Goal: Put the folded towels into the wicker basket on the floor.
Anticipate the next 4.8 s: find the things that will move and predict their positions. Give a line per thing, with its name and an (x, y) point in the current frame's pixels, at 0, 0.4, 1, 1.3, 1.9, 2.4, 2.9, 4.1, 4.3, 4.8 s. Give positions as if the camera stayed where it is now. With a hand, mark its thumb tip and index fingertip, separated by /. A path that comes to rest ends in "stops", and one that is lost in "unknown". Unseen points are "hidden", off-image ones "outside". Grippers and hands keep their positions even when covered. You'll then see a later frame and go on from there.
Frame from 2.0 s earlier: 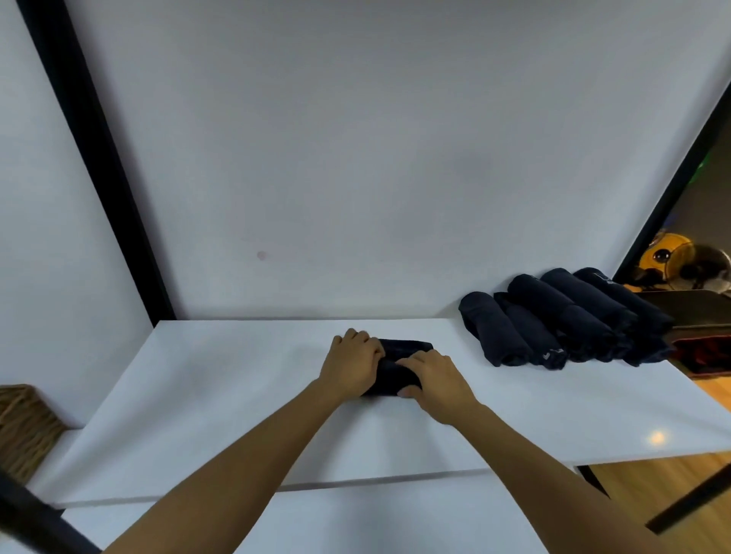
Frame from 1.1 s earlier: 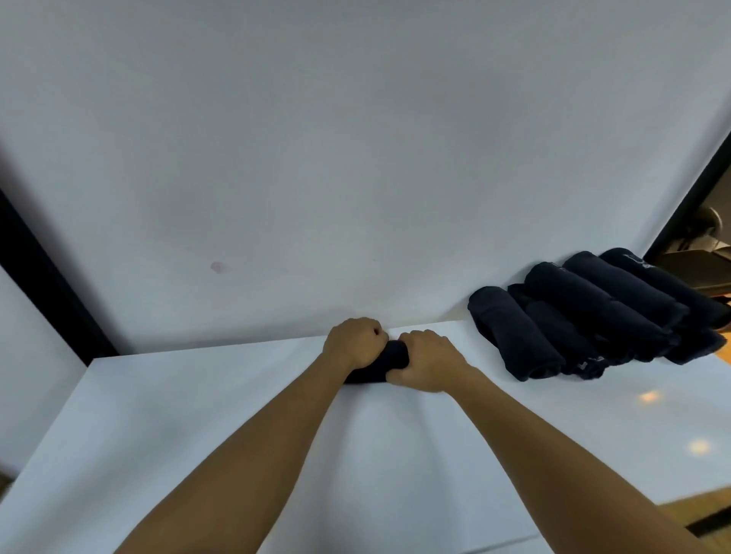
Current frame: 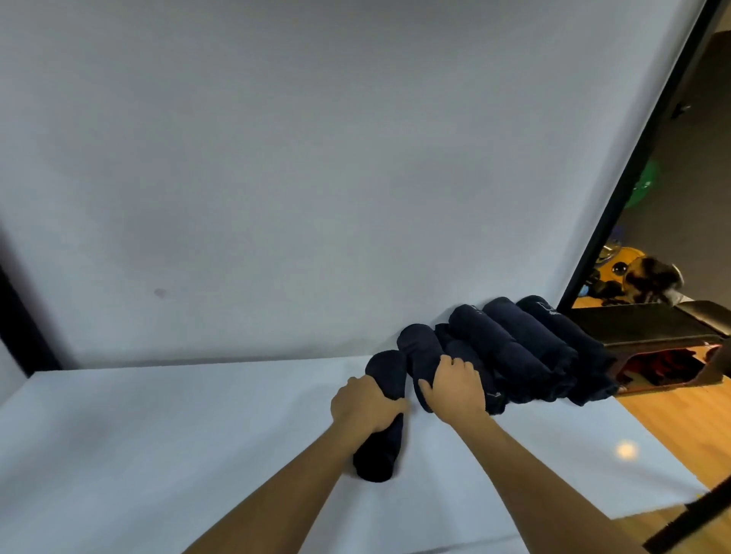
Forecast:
rolled navy towel: (383, 416) (372, 413) outside hidden hidden hidden hidden hidden hidden hidden
rolled navy towel: (432, 368) (404, 383) outside hidden hidden hidden hidden hidden hidden hidden
left hand: (403, 400)/(375, 397) (400, 411)/(381, 406) outside unknown
right hand: (422, 376)/(445, 363) (400, 408)/(417, 383) outside unknown

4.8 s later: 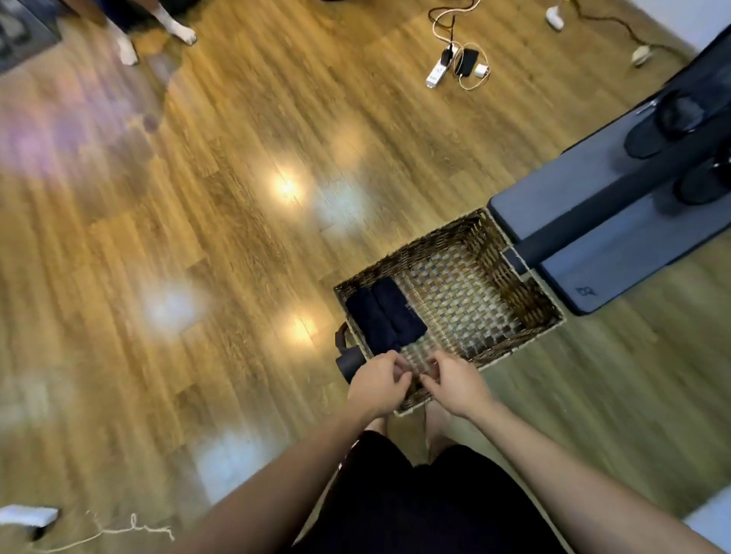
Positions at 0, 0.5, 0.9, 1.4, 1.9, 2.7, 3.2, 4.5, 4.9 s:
left hand: (410, 372)/(406, 368) (413, 422)/(413, 416) (444, 543)/(443, 530) outside outside unknown
right hand: (422, 376)/(428, 360) (429, 455)/(438, 439) outside/(469, 553) outside outside unknown

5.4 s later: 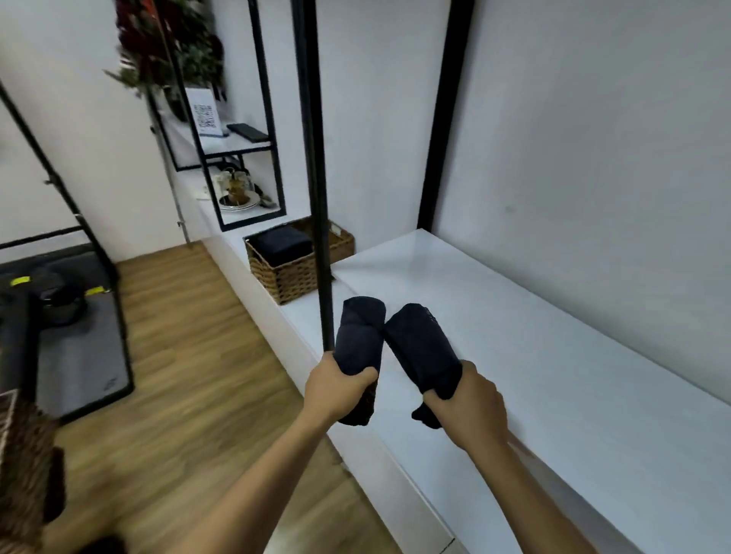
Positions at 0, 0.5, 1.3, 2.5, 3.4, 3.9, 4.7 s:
rolled navy towel: (359, 360) (31, 410) outside outside outside stops
rolled navy towel: (426, 361) (70, 374) outside outside outside stops
left hand: (362, 374)/(345, 368) (38, 416)/(24, 416) outside outside outside (1, 525)/(3, 526) outside
right hand: (421, 391)/(438, 377) (91, 400)/(121, 373) outside outside outside (39, 528)/(67, 511) outside

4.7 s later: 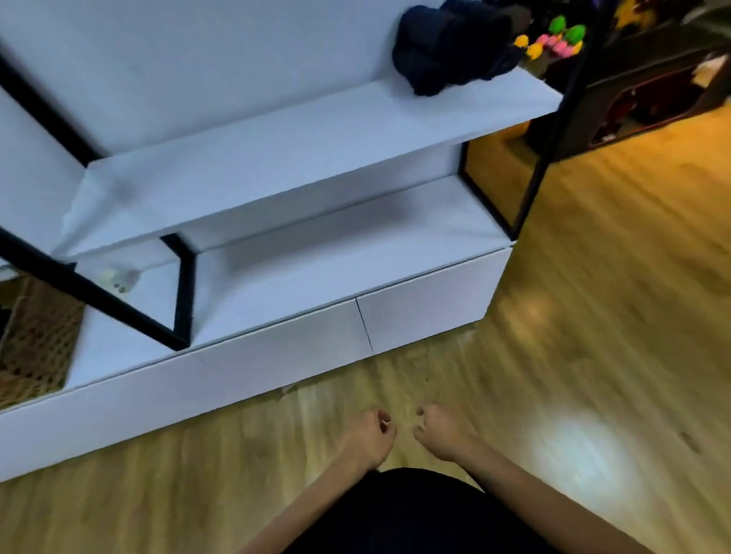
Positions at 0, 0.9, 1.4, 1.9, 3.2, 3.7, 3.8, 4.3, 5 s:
rolled navy towel: (418, 66) (418, 66) (423, 69) (398, 70) outside outside outside outside outside
rolled navy towel: (440, 32) (440, 32) (440, 22) (425, 32) outside outside outside outside outside
left hand: (394, 421)/(389, 418) (439, 58)/(431, 53) (438, 56)/(411, 66) (406, 67)/(399, 77) outside outside outside outside outside
right hand: (413, 423)/(417, 410) (470, 61)/(483, 43) (442, 21)/(458, 9) (420, 44)/(436, 35) outside outside outside outside outside

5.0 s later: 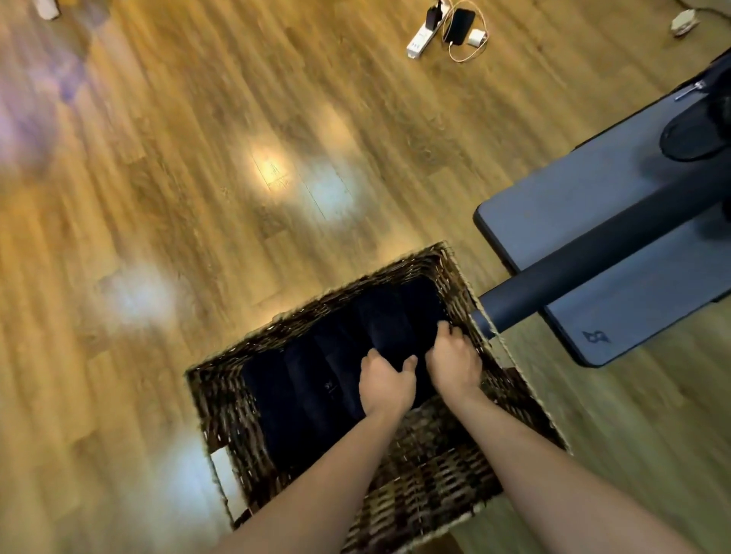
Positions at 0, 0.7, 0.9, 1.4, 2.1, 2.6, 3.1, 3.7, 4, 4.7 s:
left hand: (409, 354)/(376, 350) (390, 458)/(375, 438) outside outside unknown
right hand: (437, 347)/(443, 328) (462, 468)/(478, 434) outside outside unknown

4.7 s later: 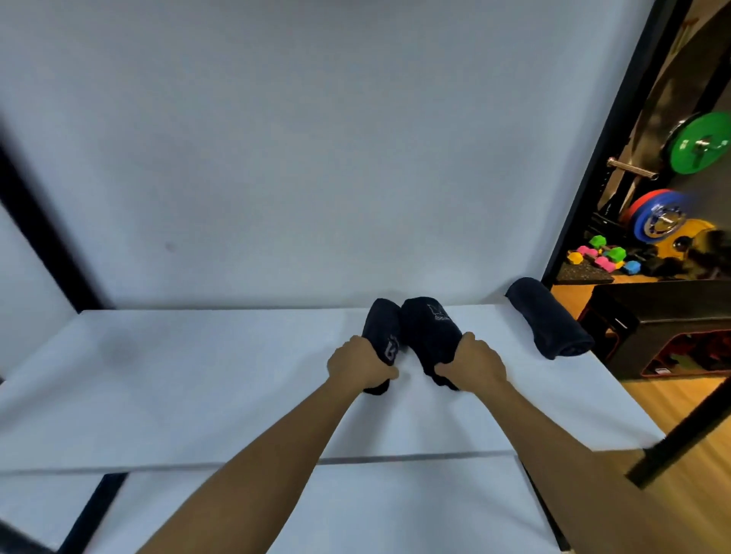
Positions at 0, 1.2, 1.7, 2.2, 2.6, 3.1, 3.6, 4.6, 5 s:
rolled navy towel with white lettering: (380, 345) outside hidden hidden hidden hidden hidden hidden hidden
rolled navy towel with white logo: (435, 339) outside hidden hidden hidden hidden hidden hidden hidden
left hand: (392, 374)/(363, 360) outside unknown
right hand: (435, 370)/(464, 356) outside unknown

